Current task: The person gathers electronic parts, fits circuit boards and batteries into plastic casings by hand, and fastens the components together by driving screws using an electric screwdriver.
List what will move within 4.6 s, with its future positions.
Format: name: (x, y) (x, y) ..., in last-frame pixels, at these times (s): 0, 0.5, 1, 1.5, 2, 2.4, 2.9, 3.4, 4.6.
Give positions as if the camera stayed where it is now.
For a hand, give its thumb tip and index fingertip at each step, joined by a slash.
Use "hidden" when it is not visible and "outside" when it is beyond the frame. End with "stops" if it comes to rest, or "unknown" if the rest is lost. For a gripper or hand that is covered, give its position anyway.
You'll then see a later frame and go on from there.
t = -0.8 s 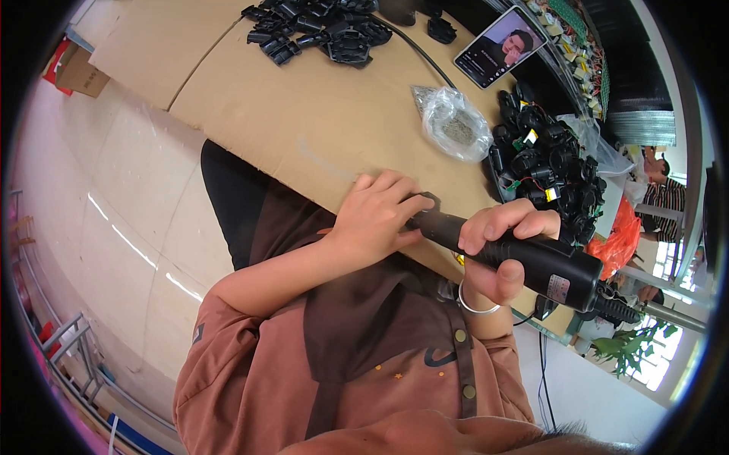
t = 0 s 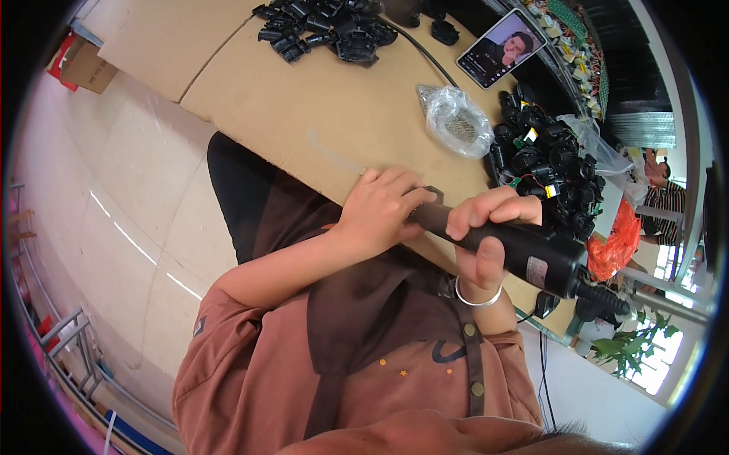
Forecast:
black electric screwdriver: (513, 248) (570, 279) (557, 270) stops
black plastic casing with wired battery: (425, 204) (422, 202) (612, 153) hidden hidden hidden hidden hidden hidden
wired motor, battery and circuit board set: hidden hidden hidden hidden hidden hidden outside (410, 140) (355, 128)
wired motor, battery and circuit board set: hidden hidden hidden hidden hidden hidden outside (418, 157) (500, 189)
left hand: (415, 229)/(431, 200) (421, 224)/(427, 193) (613, 184)/(614, 143) (584, 221)/(603, 201) outside outside outside (415, 197)/(419, 193) (355, 73)/(363, 53)
right hand: (486, 249)/(505, 213) (574, 281)/(576, 247) (549, 268)/(563, 247) (529, 294)/(557, 303) (491, 245)/(496, 242) (475, 218)/(479, 212) (448, 189)/(447, 180) (422, 156)/(413, 143) (498, 200)/(504, 179)

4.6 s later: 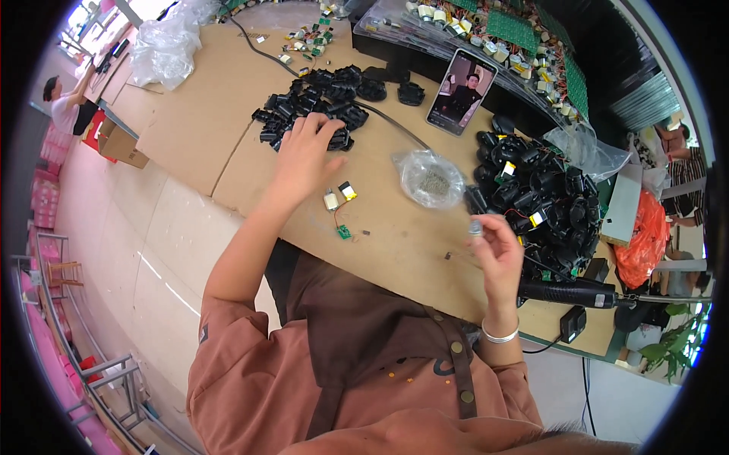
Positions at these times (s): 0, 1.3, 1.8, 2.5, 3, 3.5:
wired motor, battery and circuit board set: (475, 230) (442, 247) (422, 254) (420, 252) (420, 252) hidden
black oval plastic casing: (336, 139) (417, 257) (411, 255) (412, 253) (413, 254) (419, 261)
left hand: (336, 158)/(338, 139) (410, 279)/(421, 234) (411, 276)/(418, 237) (406, 275)/(411, 248) (340, 147)/(348, 130) (426, 249)/(436, 232)
right hand: (475, 240)/(478, 220) (443, 259)/(446, 240) (425, 263)/(423, 249) (421, 275)/(419, 250) (446, 268)/(440, 249) (433, 263)/(436, 244)

